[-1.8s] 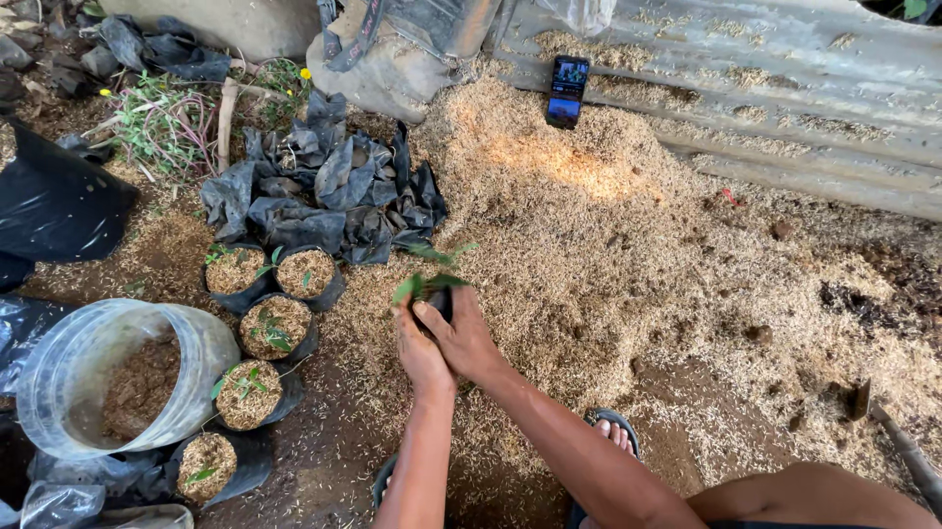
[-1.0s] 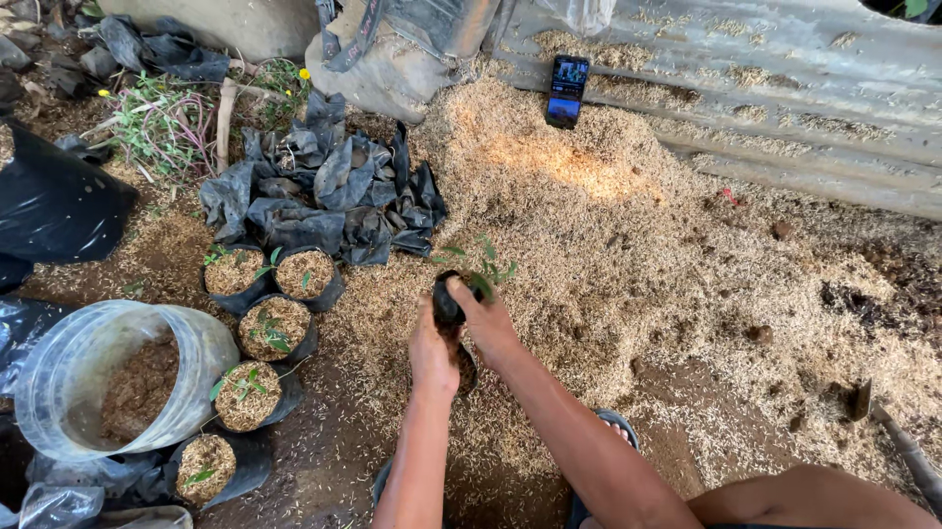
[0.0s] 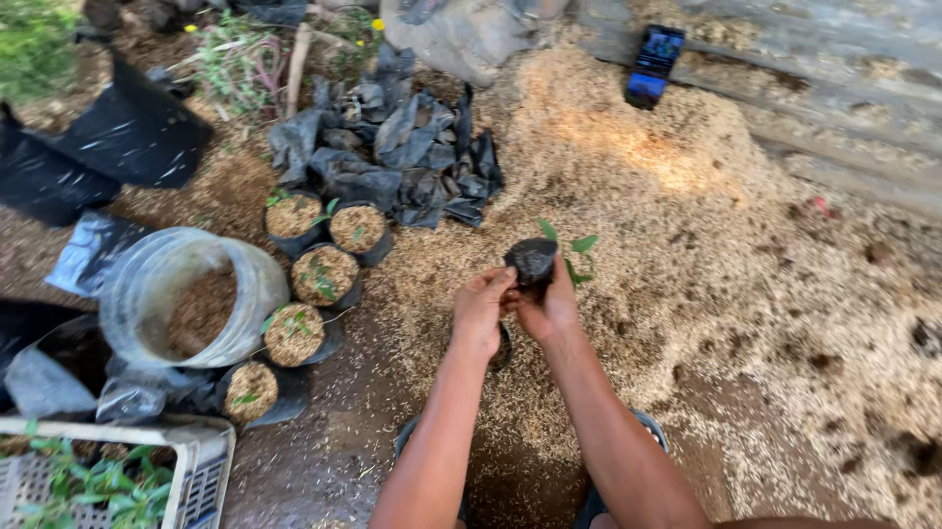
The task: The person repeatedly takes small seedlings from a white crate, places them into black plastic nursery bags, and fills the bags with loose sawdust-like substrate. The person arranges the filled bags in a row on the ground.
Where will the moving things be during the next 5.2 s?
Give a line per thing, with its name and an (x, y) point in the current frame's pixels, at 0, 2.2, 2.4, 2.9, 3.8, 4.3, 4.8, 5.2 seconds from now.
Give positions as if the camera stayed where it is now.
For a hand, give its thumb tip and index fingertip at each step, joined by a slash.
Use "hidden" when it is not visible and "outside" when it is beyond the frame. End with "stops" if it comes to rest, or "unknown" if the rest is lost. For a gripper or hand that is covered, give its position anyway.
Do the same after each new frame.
green seedling with root ball: (553, 257) (551, 258) (538, 264) (480, 306) (473, 327) (481, 329) stops
small black plastic seedling sleeve: (531, 263) (34, 417) hidden hidden hidden hidden hidden hidden
left hand: (513, 273)/(512, 272) outside outside (469, 323)/(477, 318) (472, 346)/(473, 331) (471, 375)/(469, 362) (516, 394)/(518, 362) (493, 352)/(500, 336)
right hand: (559, 251)/(525, 248) (580, 227)/(552, 227) (570, 236)/(544, 235) (506, 286)/(487, 297) (489, 354)/(484, 338) (595, 324)/(634, 312) (560, 350)/(565, 340) (535, 328)/(506, 332)

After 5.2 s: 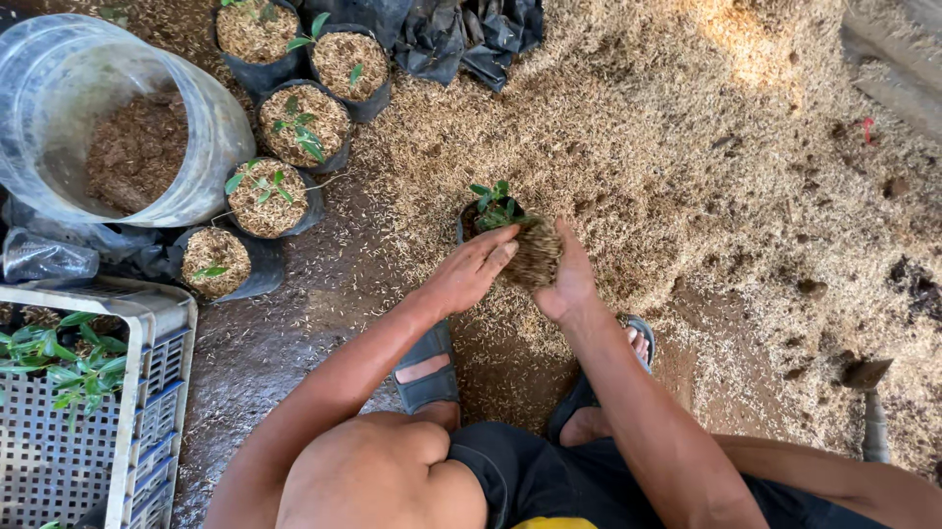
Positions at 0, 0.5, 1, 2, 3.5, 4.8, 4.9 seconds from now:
green seedling with root ball: (493, 209) (493, 209) (493, 209) (514, 241) (498, 216) stops
left hand: (511, 245)/(514, 226) (465, 265)/(473, 239) (474, 207)/(471, 211) (530, 250)/(525, 227) (490, 251)/(516, 240) (456, 230)/(449, 234) (461, 228)/(453, 230)
right hand: (558, 223)/(523, 223) (578, 254)/(618, 251) (520, 262)/(552, 214) (541, 190)/(532, 176) (513, 256)/(499, 268) (528, 228)/(527, 232) (523, 230)/(523, 218)

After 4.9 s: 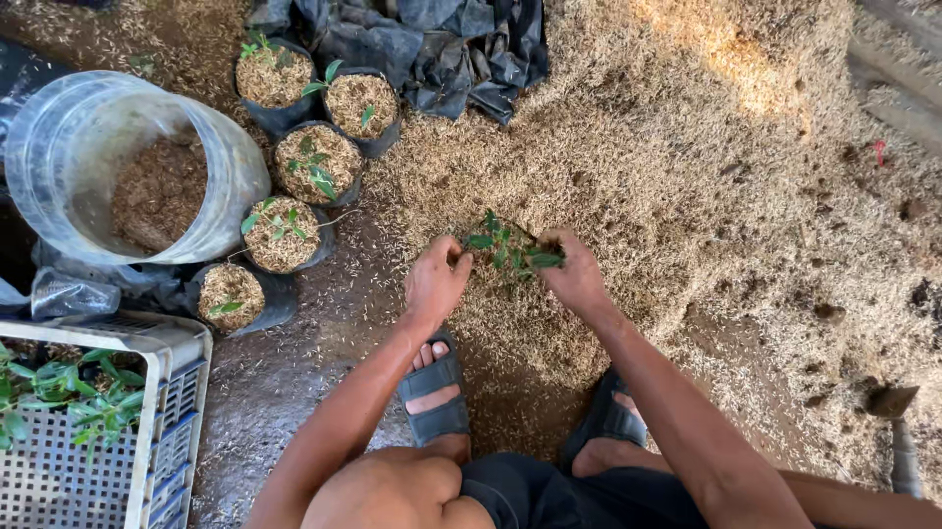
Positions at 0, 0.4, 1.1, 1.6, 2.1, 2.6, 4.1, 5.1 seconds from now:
green seedling with root ball: (506, 247) (513, 248) (504, 245) (514, 248) (508, 252) (504, 244) (500, 252) (486, 249)
left hand: (470, 259)/(462, 260) (481, 268)/(480, 244) (470, 274)/(474, 261) (464, 258)/(451, 255) (465, 256)/(456, 263) (473, 239)/(466, 233) (458, 263)/(451, 270) (465, 245)/(460, 235)
right hand: (531, 260)/(532, 248) (511, 273)/(500, 238) (503, 275)/(498, 258) (523, 262)/(532, 251) (531, 258)/(531, 263) (516, 235)/(520, 240) (521, 264)/(529, 272) (498, 235)/(505, 235)

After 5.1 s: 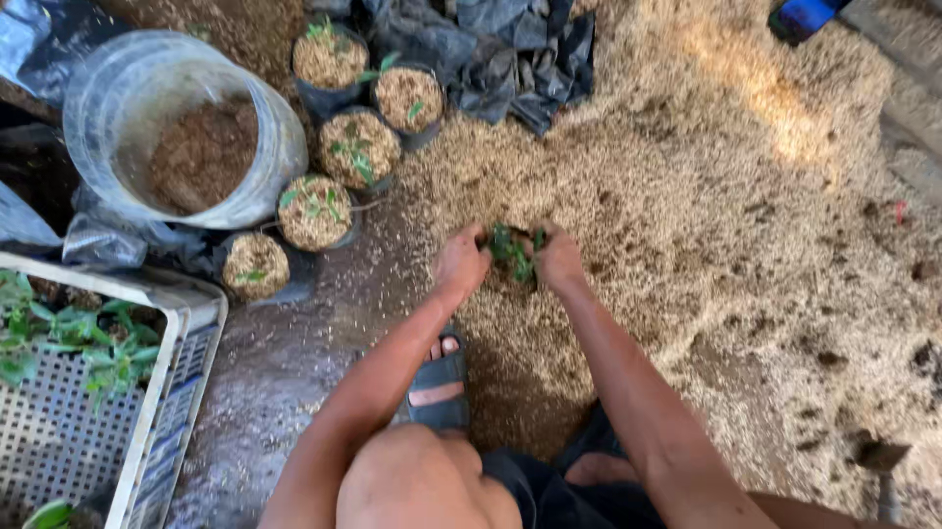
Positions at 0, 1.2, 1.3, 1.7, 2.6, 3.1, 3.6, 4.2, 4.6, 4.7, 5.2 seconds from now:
green seedling with root ball: (511, 253) (313, 334) (252, 360) (222, 332) stops
black plastic nursery bag: (511, 263) (335, 336) (282, 352) (235, 341) stops
black plastic nursery bag: (486, 85) (486, 85) (486, 85) (486, 85) (486, 85) (508, 116) (546, 179) (539, 217) (533, 212) (532, 219) (512, 228)
left hand: (489, 247)/(485, 236) (316, 353)/(322, 336) (274, 377)/(277, 359) (280, 363)/(289, 357) (513, 153)/(508, 119) (507, 88)/(499, 74) (537, 176)/(539, 118) (535, 192)/(537, 166) (523, 210)/(507, 179) (511, 213)/(502, 178) (491, 199)/(488, 192)
right hand: (521, 242)/(527, 243) (572, 265)/(568, 260) (559, 269)/(560, 264) (534, 278)/(539, 268) (522, 294)/(534, 265) (524, 288)/(536, 261) (534, 219)/(568, 177) (548, 230)/(541, 216) (572, 217)/(570, 212) (575, 226)/(579, 213) (526, 241)/(545, 220)

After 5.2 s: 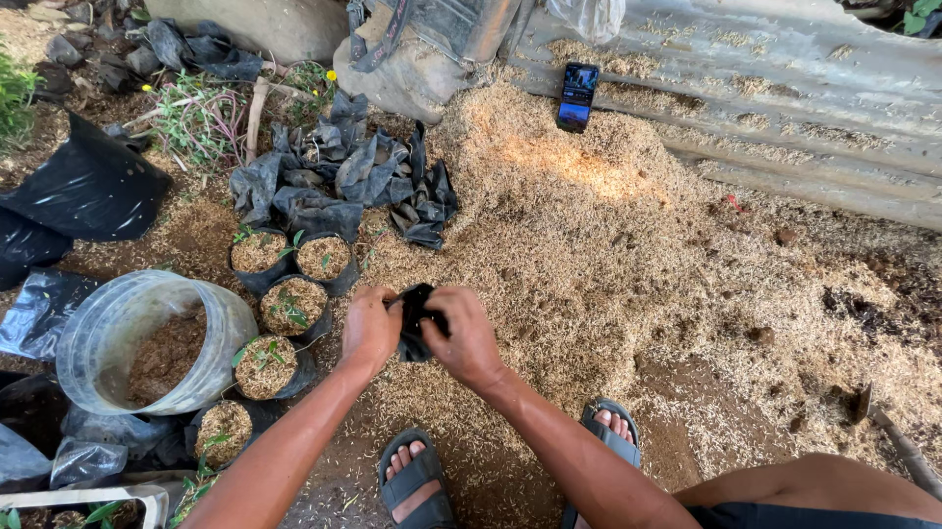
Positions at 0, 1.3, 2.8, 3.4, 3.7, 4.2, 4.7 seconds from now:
black plastic nursery bag: (415, 319) (432, 332) (435, 383) (435, 380) (450, 376) (445, 370) (446, 361)
left hand: (395, 305)/(394, 301) (410, 326)/(409, 302) (411, 385)/(399, 377) (417, 383)/(402, 370) (429, 373)/(416, 361) (421, 373)/(409, 365) (413, 373)/(406, 362)
right hand: (421, 322)/(430, 302) (435, 337)/(428, 325) (682, 248)/(679, 252) (617, 231)/(626, 229) (551, 273)/(553, 276) (532, 284)/(536, 263) (551, 257)/(544, 256)

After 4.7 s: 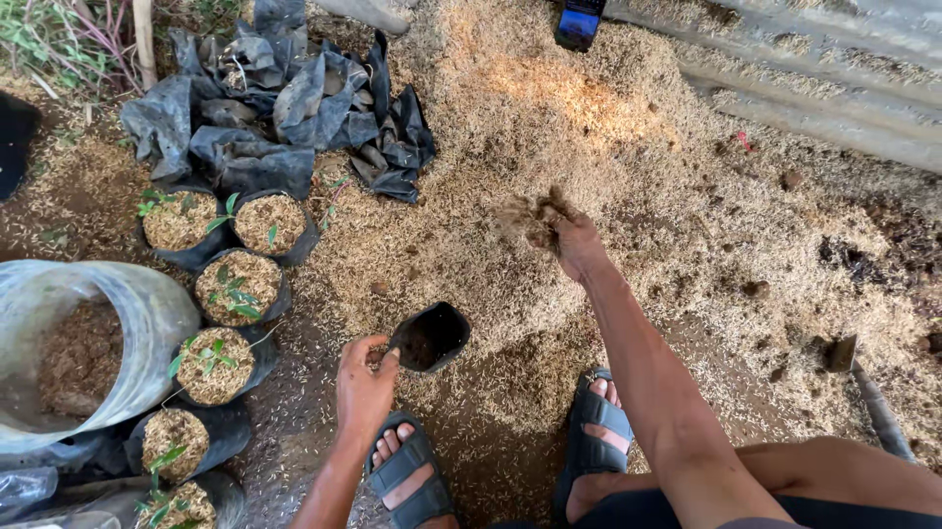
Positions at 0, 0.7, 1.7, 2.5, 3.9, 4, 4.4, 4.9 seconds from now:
black plastic nursery bag: (430, 336) (429, 339) (425, 340) (409, 346) (417, 362) stops
left hand: (393, 353)/(384, 340) (389, 349)/(377, 333) (397, 347)/(378, 332) (370, 353)/(369, 350) (390, 363)/(382, 355) (391, 363)/(383, 353) (389, 364)/(385, 356) (398, 357)/(394, 332)
right hand: (548, 211)/(538, 207) (564, 218)/(566, 216) (586, 227)/(597, 241) (498, 265)/(509, 233) (497, 301)/(480, 284) (507, 278)/(493, 260) (532, 232)/(530, 241) (521, 310)/(509, 266)

